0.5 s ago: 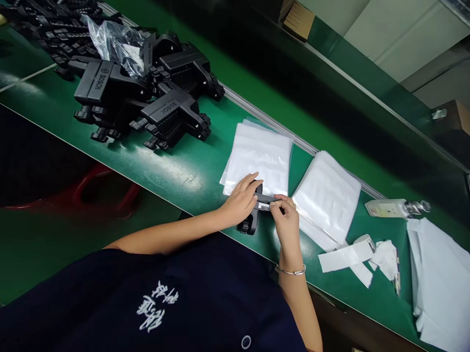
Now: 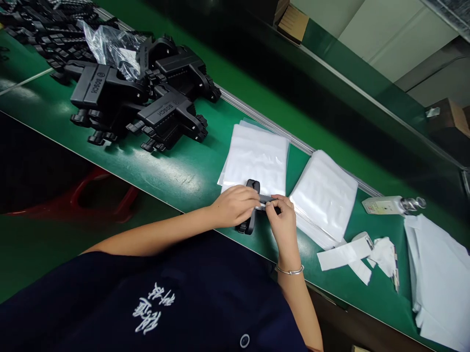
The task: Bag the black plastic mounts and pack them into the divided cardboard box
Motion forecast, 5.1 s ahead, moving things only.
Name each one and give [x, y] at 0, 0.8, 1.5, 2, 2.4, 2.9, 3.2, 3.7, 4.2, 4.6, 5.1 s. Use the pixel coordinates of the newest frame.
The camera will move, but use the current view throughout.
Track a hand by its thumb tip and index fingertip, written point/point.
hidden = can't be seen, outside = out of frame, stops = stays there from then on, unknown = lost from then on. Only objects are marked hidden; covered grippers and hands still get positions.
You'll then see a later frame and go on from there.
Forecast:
black plastic mount: [257, 204] [261, 206] [297, 214] [294, 221] [291, 218] [287, 210] [285, 206] [283, 200] [262, 191] [246, 223] [322, 298]
clear plastic bag: [256, 160] [256, 160] [256, 160] [255, 161] [256, 163] [257, 164] [254, 162] [257, 165] [284, 228] [257, 220] [306, 256]
small black and white sticker: [263, 205] [263, 207] [303, 215] [304, 216] [300, 211] [292, 207] [287, 204] [281, 201] [263, 214] [243, 227] hidden
left hand: [253, 207]/[264, 203] [248, 216]/[252, 214] unknown
right hand: [268, 203]/[267, 210] [274, 214]/[275, 199] [311, 233]/[329, 217] [318, 230]/[325, 217] [312, 226]/[320, 212] unknown

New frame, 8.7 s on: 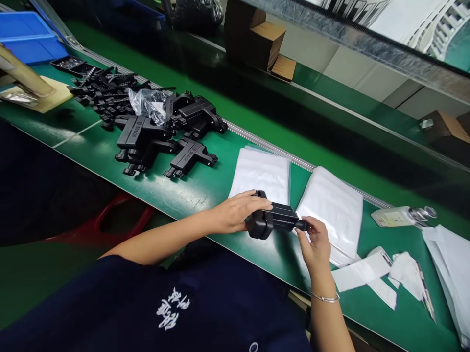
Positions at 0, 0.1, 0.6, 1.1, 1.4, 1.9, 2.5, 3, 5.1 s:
black plastic mount: [273, 217] [272, 217] [266, 223] [267, 216] [272, 215] [273, 213] [276, 212] [265, 197] [269, 222]
left hand: [257, 226]/[271, 209] [256, 225]/[269, 216] [256, 225]/[257, 201] [256, 195]/[256, 191] [259, 194]/[260, 195] [259, 197]/[259, 192] [265, 205]/[263, 190] [246, 171]/[256, 181] [261, 195]/[265, 206]
right hand: [298, 230]/[304, 219] [297, 230]/[303, 219] [299, 240]/[292, 230] [296, 230]/[294, 220] [299, 226]/[297, 218] [302, 222]/[295, 219] [303, 218]/[294, 216] [282, 237]/[288, 216] [295, 243]/[305, 221]

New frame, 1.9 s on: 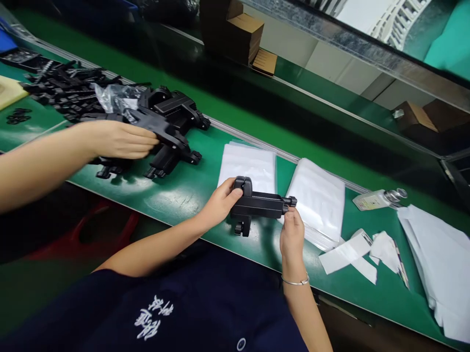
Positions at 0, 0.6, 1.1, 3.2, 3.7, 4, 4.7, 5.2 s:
black plastic mount: [258, 204] [262, 203] [250, 189] [255, 213] [263, 203] [263, 203] [263, 203] [254, 196]
white label backing strip: [345, 252] [345, 252] [345, 252] [345, 252] [340, 253] [350, 232] [324, 257] [333, 256]
small black and white sticker: hidden hidden hidden hidden hidden hidden [399, 275] [392, 246]
left hand: [243, 190]/[245, 186] [249, 197]/[248, 183] [230, 166]/[241, 176] [247, 189]/[253, 200] [251, 186]/[245, 172] [309, 219]/[308, 210] [345, 254]/[340, 251] [256, 226]/[267, 215]
right hand: [288, 212]/[282, 210] [289, 208]/[281, 207] [268, 227]/[273, 206] [281, 232]/[290, 210] [373, 250]/[376, 248] [362, 245]/[363, 234] [379, 285]/[388, 277] unknown

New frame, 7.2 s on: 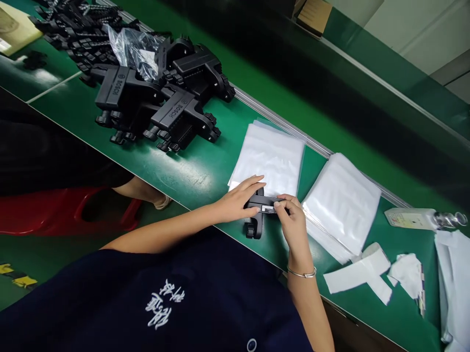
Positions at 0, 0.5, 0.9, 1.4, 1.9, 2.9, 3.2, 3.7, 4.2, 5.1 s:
black plastic mount: [261, 207] [258, 207] [259, 207] [261, 207] [271, 211] [354, 235] [361, 241] [354, 238] [319, 230] [330, 259]
clear plastic bag: [269, 162] [269, 162] [269, 162] [269, 162] [269, 162] [269, 162] [269, 162] [266, 170] stops
small black and white sticker: [269, 208] [268, 209] [268, 208] [267, 208] [281, 214] [328, 232] [333, 233] [338, 228] hidden hidden
left hand: [256, 209]/[267, 185] [255, 209]/[267, 185] [255, 209]/[266, 185] [255, 217]/[260, 212] [265, 220]/[265, 213] [256, 202]/[263, 202] [251, 205]/[259, 205] [246, 199]/[253, 199] [249, 200]/[246, 205] [258, 192]/[257, 195]
right hand: [275, 202]/[275, 212] [275, 202]/[275, 213] [274, 202]/[275, 212] [279, 203]/[278, 210] [280, 214]/[281, 197] [329, 246]/[385, 252] [334, 246]/[395, 255] [342, 248]/[374, 239] [333, 234]/[335, 219] [335, 252]/[345, 232]

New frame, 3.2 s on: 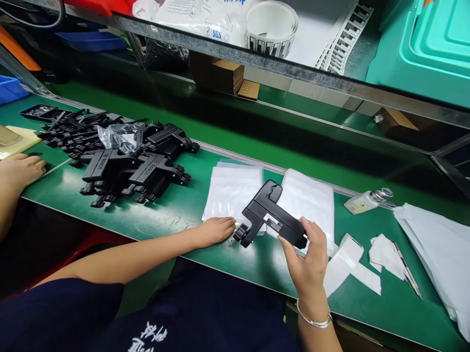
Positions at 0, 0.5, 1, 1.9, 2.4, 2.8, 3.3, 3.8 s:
black plastic mount: [271, 215] [271, 216] [263, 223] [287, 247] [277, 259] [253, 225] [239, 212] [198, 253]
clear plastic bag: [234, 193] [234, 196] [234, 197] [234, 197] [233, 197] [231, 197] [249, 226] [231, 268]
small black and white sticker: [273, 223] [277, 218] hidden hidden hidden [258, 223] hidden hidden
left hand: [227, 230]/[235, 229] [219, 225]/[228, 224] [221, 224]/[220, 230] [226, 215]/[228, 218] [234, 224]/[235, 227] [232, 226]/[238, 224] [275, 279]/[288, 278] [210, 262]/[228, 250]
right hand: [283, 235]/[303, 220] [287, 234]/[297, 217] [280, 226]/[283, 216] [293, 243]/[299, 225] [283, 248]/[286, 224] [264, 238]/[272, 226] [247, 224]/[254, 212] [225, 263]/[208, 258]

